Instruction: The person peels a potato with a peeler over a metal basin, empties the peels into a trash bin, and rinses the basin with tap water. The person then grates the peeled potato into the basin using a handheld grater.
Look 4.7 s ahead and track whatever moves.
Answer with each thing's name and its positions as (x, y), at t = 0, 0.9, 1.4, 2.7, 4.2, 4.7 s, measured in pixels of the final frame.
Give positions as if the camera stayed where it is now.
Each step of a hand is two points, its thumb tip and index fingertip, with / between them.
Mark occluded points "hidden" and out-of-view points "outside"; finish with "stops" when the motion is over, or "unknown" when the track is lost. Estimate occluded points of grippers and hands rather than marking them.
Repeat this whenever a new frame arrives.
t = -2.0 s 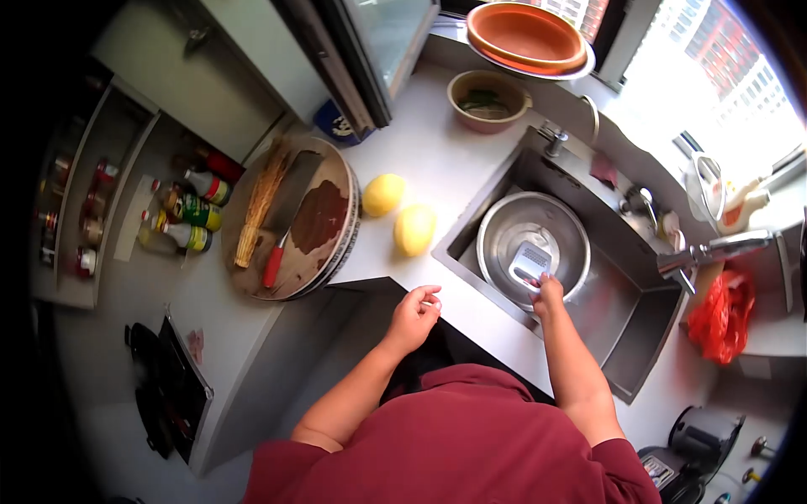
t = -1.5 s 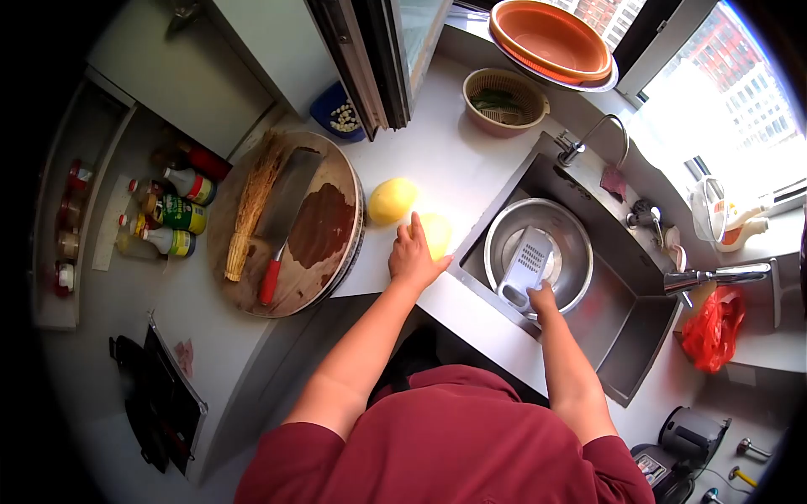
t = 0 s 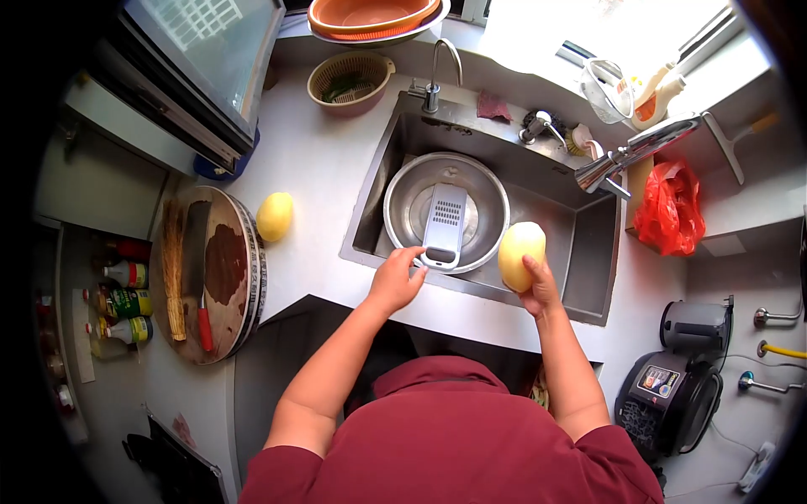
peeled yellow potato: (521, 255) (439, 220) (449, 180) (449, 190) (476, 188) (476, 189)
left hand: (426, 270)/(422, 250) (432, 247)/(438, 251) (438, 241)/(443, 242) (427, 226)/(432, 238) stops
right hand: (523, 255)/(523, 240) (435, 229)/(452, 211) (445, 191)/(458, 173) (444, 198)/(459, 181) (495, 184)/(469, 184) (490, 184)/(475, 186)

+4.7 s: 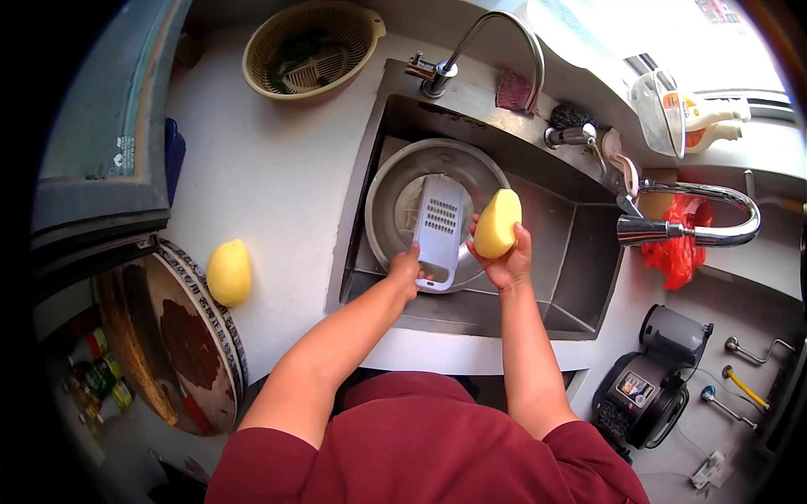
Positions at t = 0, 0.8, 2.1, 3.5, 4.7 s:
peeled yellow potato: (497, 223) (448, 176) (453, 182) (447, 244) (467, 234)
right hand: (517, 222)/(491, 211) (441, 185)/(458, 168) (444, 191)/(461, 171) (439, 250)/(453, 222) (467, 239)/(481, 215)

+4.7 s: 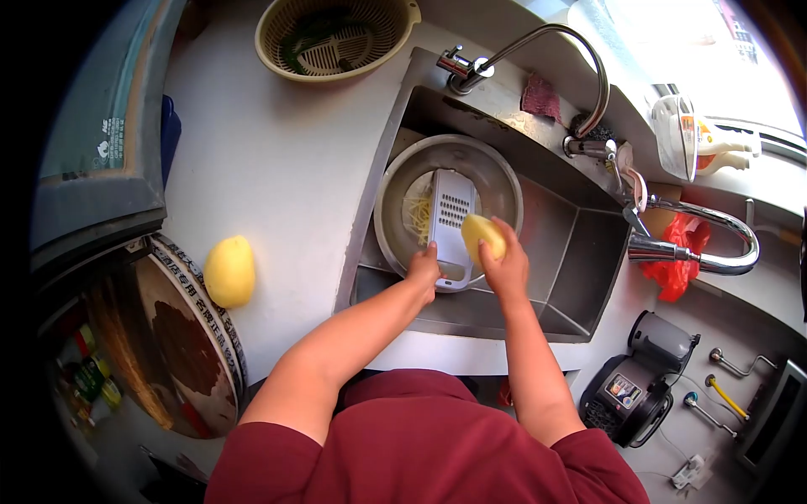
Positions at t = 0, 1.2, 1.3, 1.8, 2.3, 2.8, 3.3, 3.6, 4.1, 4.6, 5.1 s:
peeled yellow potato: (483, 238) (470, 171) (475, 196) (472, 182) (466, 176) (464, 251) (464, 250) (462, 187) (456, 220) (463, 254) (457, 203)
left hand: (433, 242)/(439, 253) (436, 245)/(441, 260) (434, 244)/(441, 259) (435, 244)/(441, 260) (440, 249)/(444, 264) (442, 240)/(453, 253) (440, 247)/(451, 261) (440, 246)/(449, 263) (440, 251)/(450, 267) (435, 242)/(447, 258) (439, 237)/(448, 252)
right hand: (483, 244)/(498, 220) (470, 183)/(482, 168) (470, 206)/(482, 186) (468, 192)/(479, 175) (466, 183)/(477, 171) (457, 265)/(475, 234) (459, 256)/(476, 235) (458, 194)/(473, 182) (454, 225)/(469, 210) (464, 255)/(475, 235) (456, 204)/(466, 194)

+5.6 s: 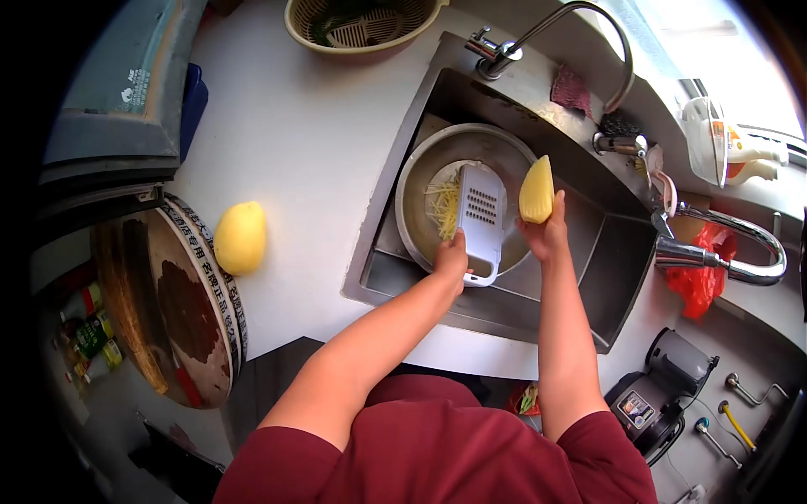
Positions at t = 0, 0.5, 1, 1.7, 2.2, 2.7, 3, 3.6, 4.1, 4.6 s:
white handheld grater: (480, 223) (477, 223) (483, 224) (483, 224) (480, 224) (488, 222) (485, 219) (476, 206) (480, 209) (479, 212)
peeled yellow potato: (536, 192) (549, 224) (553, 255) (574, 272) (565, 260) (510, 252) (496, 223) (481, 211) (483, 236) (499, 231)
left hand: (459, 228)/(468, 243) (459, 230)/(464, 243) (466, 245)/(459, 219) (488, 236)/(489, 234) (466, 255)/(459, 248) (477, 238)/(485, 247) (476, 237)/(485, 249) (460, 229)/(474, 246) stops
right hand: (552, 192)/(529, 188) (559, 227)/(545, 221) (571, 262)/(545, 247) (591, 282)/(570, 261) (581, 264)/(559, 246) (509, 258)/(517, 240) (495, 226)/(503, 212) (481, 216)/(489, 200) (484, 239)/(491, 222) (496, 234)/(504, 215)

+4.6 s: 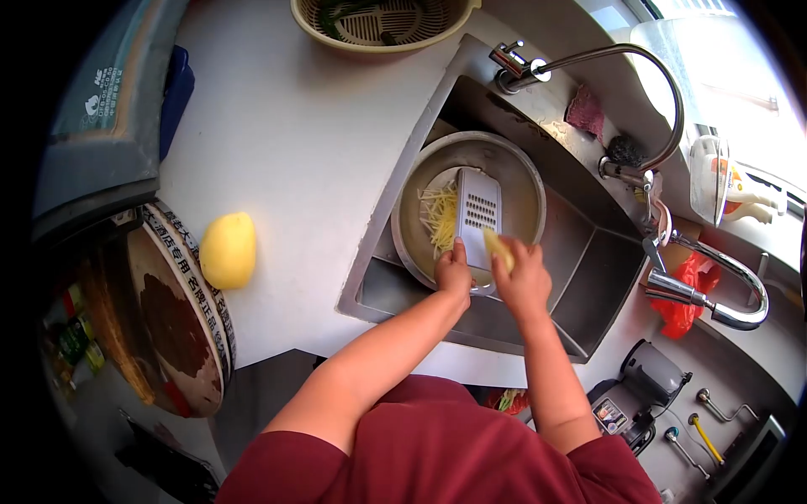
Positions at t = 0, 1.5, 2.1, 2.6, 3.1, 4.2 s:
white handheld grater: (477, 226) (469, 246) (494, 236) (480, 227) stops
peeled yellow potato: (498, 251) (546, 247) (542, 260) (519, 263) (484, 182) (483, 245)
left hand: (456, 237)/(469, 256) (449, 240)/(450, 252) (462, 222)/(461, 239) (459, 239)/(473, 253) (460, 243)/(470, 264) (460, 245)/(470, 263)
right hand: (495, 254)/(504, 234) (559, 253)/(546, 235) (555, 262)/(539, 254) (521, 262)/(526, 248) (483, 184)/(491, 181) (487, 248)/(495, 240)

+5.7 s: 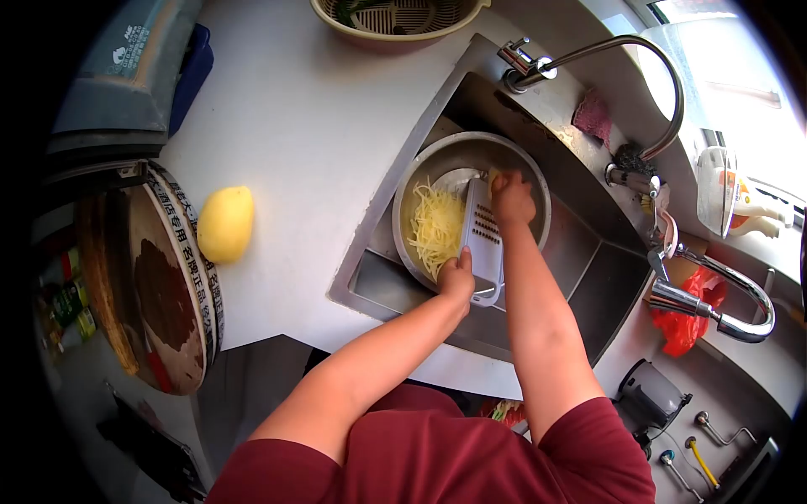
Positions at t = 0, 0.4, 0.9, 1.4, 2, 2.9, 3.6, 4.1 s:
peeled yellow potato: (496, 181) (480, 251) (503, 252) (497, 181) (524, 241) (507, 173) (495, 210) (502, 176)
right hand: (499, 181)/(509, 179) (484, 247)/(495, 243) (500, 242)/(514, 240) (506, 173)/(508, 173) (538, 239)/(520, 234) (510, 174)/(513, 165) (497, 207)/(500, 192) (502, 178)/(507, 167)

